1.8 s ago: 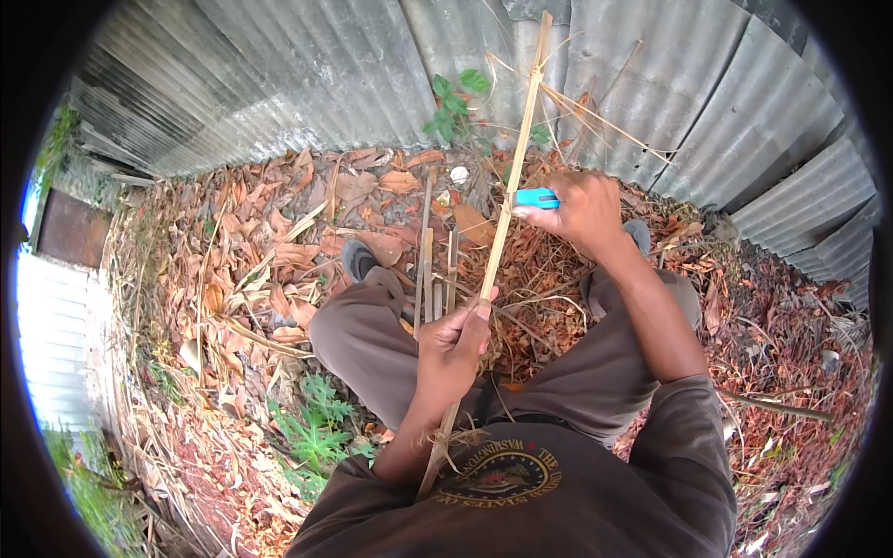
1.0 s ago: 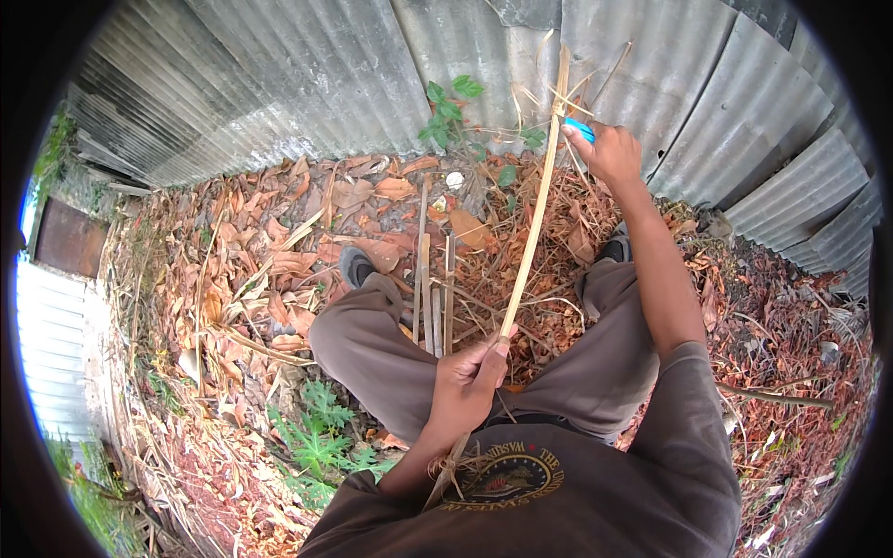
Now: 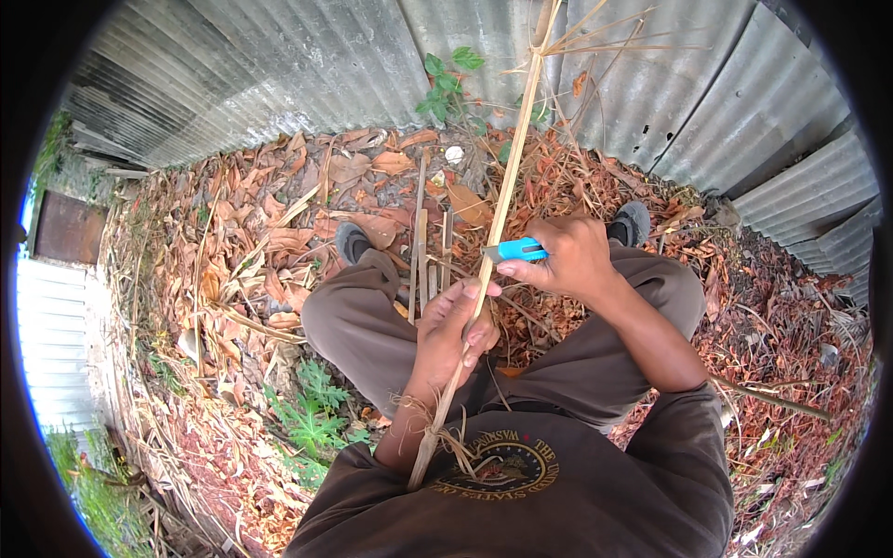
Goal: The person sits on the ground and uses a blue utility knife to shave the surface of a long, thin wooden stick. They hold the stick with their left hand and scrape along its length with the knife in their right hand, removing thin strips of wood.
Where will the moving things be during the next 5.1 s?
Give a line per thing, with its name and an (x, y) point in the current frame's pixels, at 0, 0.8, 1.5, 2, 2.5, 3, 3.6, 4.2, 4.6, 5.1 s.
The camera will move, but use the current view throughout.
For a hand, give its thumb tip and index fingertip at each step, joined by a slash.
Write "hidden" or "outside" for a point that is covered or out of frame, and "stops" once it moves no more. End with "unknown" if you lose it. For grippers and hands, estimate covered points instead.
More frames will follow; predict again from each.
long thin wooden stick: (493, 244) (486, 249) (521, 260) (503, 247) (509, 263) (523, 268) (431, 243) (453, 216) (485, 221) (466, 220)
blue utility knife: (530, 250) (532, 227) (601, 108) (564, 156) (574, 168) (601, 107) (601, 179) (616, 127) (569, 152) (530, 189)
left hand: (467, 287)/(496, 291) (471, 290)/(493, 298) (496, 317)/(515, 325) (481, 308)/(503, 312) (486, 326)/(504, 330) (501, 326)/(516, 330) (428, 263)/(439, 263) (424, 284)/(428, 271) (446, 319)/(447, 298) (510, 82)/(490, 57)
right hand: (499, 270)/(541, 245) (499, 255)/(543, 218) (579, 105)/(598, 116) (533, 162)/(568, 163) (543, 167)/(572, 167) (577, 104)/(594, 105) (588, 197)/(611, 195) (582, 126)/(606, 100) (566, 160)/(563, 128) (542, 193)/(526, 154)

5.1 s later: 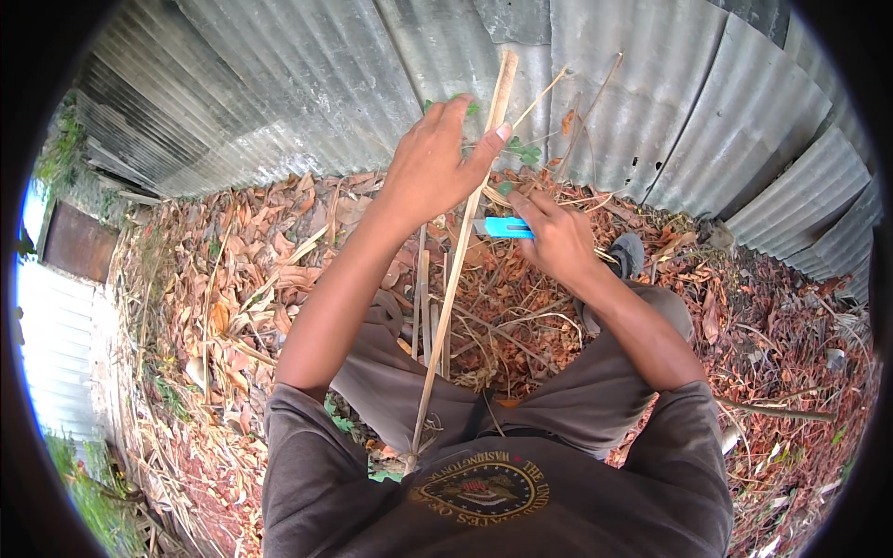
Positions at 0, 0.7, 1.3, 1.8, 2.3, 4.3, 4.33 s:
long thin wooden stick: (459, 259) (467, 269) (466, 279) (484, 283) (521, 296) (479, 253) (478, 253)
blue utility knife: (516, 229) (527, 237) (538, 210) (536, 178) (585, 174) (530, 212) (529, 212)
left hand: (489, 133)/(473, 109) (454, 213)/(470, 201) (464, 240)/(486, 234) (486, 254)/(478, 262) (314, 220)/(329, 230) (471, 232)/(464, 267) (472, 233)/(465, 267)
right hand: (528, 232)/(511, 196) (539, 242)/(523, 206) (515, 215)/(527, 192) (511, 167)/(507, 181) (566, 163)/(559, 176) (516, 224)/(542, 209) (514, 224)/(541, 208)

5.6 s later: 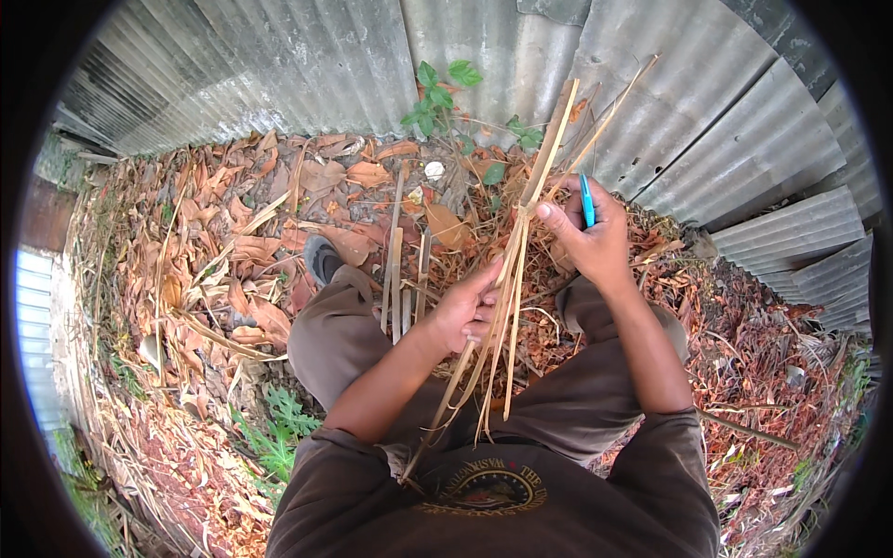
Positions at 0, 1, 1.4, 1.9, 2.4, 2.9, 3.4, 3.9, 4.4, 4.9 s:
long thin wooden stick: (501, 283) (481, 277) (476, 274) (486, 279) (484, 281) (479, 317) (469, 318) (472, 308) (465, 311) (477, 307)
blue utility knife: (587, 206) (531, 238) (533, 239) (554, 214) (534, 221) (539, 206) (529, 232) (530, 203) (522, 223) (530, 194)
left hand: (493, 258)/(485, 301) (477, 244)/(467, 286) (469, 244)/(468, 284) (482, 246)/(476, 289) (480, 245)/(478, 288) (498, 238)/(493, 264) (487, 235)/(486, 264) (484, 230)/(484, 264) (481, 224)/(479, 253) (489, 227)/(486, 255)
right hand: (549, 199)/(554, 200) (509, 254)/(541, 236) (509, 257)/(544, 238) (534, 211)/(543, 229) (513, 229)/(543, 223) (524, 221)/(552, 204) (519, 199)/(536, 246) (509, 209)/(539, 205) (514, 184)/(530, 235) (508, 202)/(535, 195)

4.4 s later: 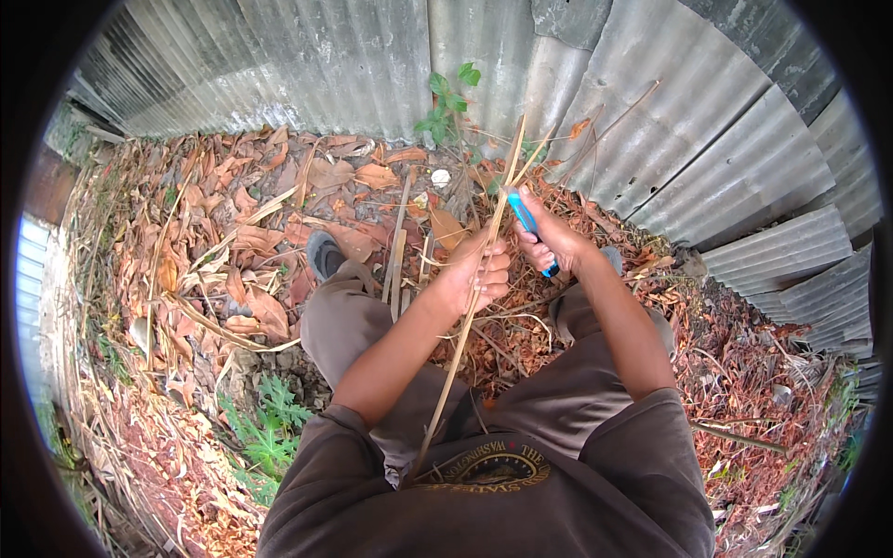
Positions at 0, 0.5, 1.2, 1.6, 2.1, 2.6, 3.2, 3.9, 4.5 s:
long thin wooden stick: (472, 303) (483, 300) (482, 295) (481, 300) (471, 281) (474, 281) (478, 290) (479, 294) (469, 289)
blue utility knife: (529, 226) (537, 201) (540, 208) (543, 197) (535, 216) (532, 208) (530, 214) (533, 216) (564, 216)
left hand: (492, 223)/(489, 249) (499, 226)/(496, 251) (498, 225)/(494, 254) (498, 221)/(493, 251) (483, 215)/(478, 245) (488, 223)/(484, 255) (487, 232)/(486, 274) (489, 230)/(487, 272) (482, 227)/(480, 259)
right hand: (524, 189)/(535, 238) (517, 206)/(541, 203) (524, 207)/(549, 219) (527, 205)/(560, 188) (533, 183)/(532, 231) (531, 190)/(537, 229) (517, 216)/(528, 221) (517, 213)/(539, 218) (545, 214)/(557, 225)

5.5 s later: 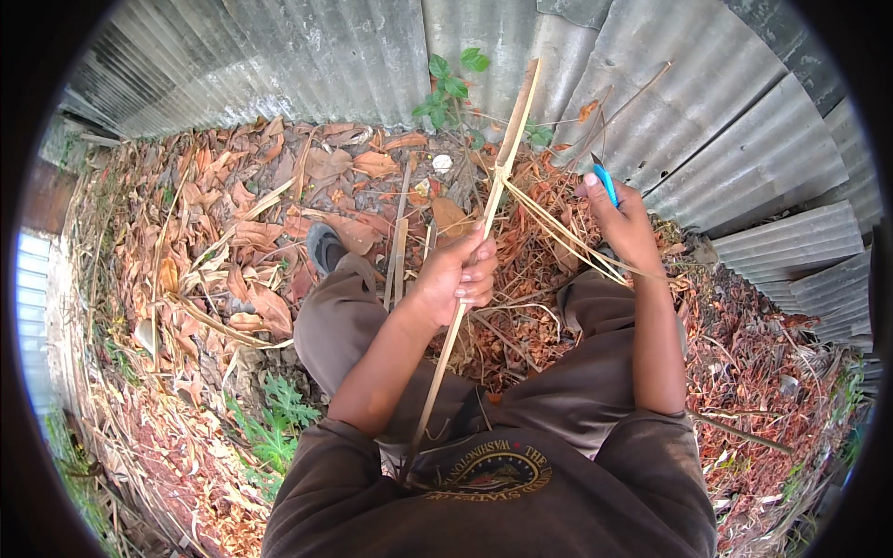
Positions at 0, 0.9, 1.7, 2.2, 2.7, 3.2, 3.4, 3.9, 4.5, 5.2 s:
long thin wooden stick: (472, 276) (479, 287) (476, 297) (483, 300) (468, 285) (464, 267) (459, 267) (484, 263) (472, 287) (413, 262)
blue utility knife: (606, 186) (533, 204) (531, 226) (563, 194) (580, 208) (606, 255) (577, 238) (543, 203) (522, 213) (553, 254)
left hand: (477, 223)/(477, 256) (488, 230)/(487, 260) (493, 226)/(493, 255) (499, 229)/(497, 262) (478, 217)/(477, 248) (468, 212)/(469, 245) (463, 210)/(459, 244) (487, 225)/(486, 266) (482, 231)/(481, 270) (434, 215)/(428, 247)
right hand: (589, 179)/(582, 199) (518, 210)/(549, 201) (526, 205)/(527, 204) (551, 166)/(534, 172) (562, 188)/(545, 207) (580, 296)/(572, 282) (573, 249)/(582, 238) (543, 213)/(552, 202) (518, 219)/(532, 212) (554, 252)/(565, 248)

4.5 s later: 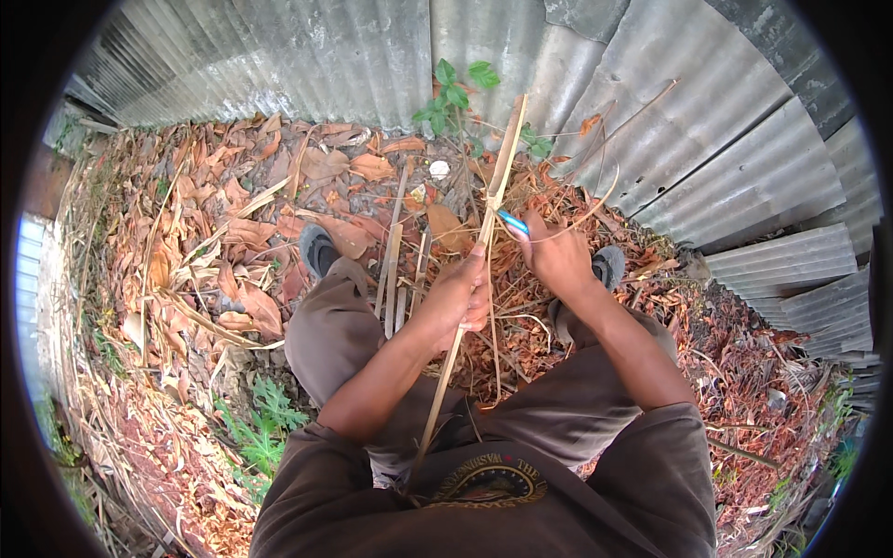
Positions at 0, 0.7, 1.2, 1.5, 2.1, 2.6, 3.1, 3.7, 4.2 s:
long thin wooden stick: (467, 300) (409, 273) (470, 277) (500, 275) (491, 270) (496, 258) (498, 263) (475, 291) (483, 300)
blue utility knife: (519, 226) (547, 267) (545, 211) (566, 206) (565, 201) (589, 202) (559, 216) (536, 231) (554, 197)
left hand: (479, 244)/(477, 283) (432, 226)/(425, 259) (490, 242)/(488, 270) (521, 292)/(507, 277) (530, 225)/(534, 228) (529, 230)/(538, 224) (515, 236)/(539, 265) (496, 249)/(512, 279) (506, 278)/(511, 298)
right hand: (516, 232)/(529, 226) (548, 265)/(560, 261) (531, 203)/(522, 217) (533, 203)/(542, 212) (553, 205)/(560, 199) (561, 212)/(595, 210) (526, 231)/(568, 225) (508, 241)/(546, 230) (531, 201)/(569, 197)

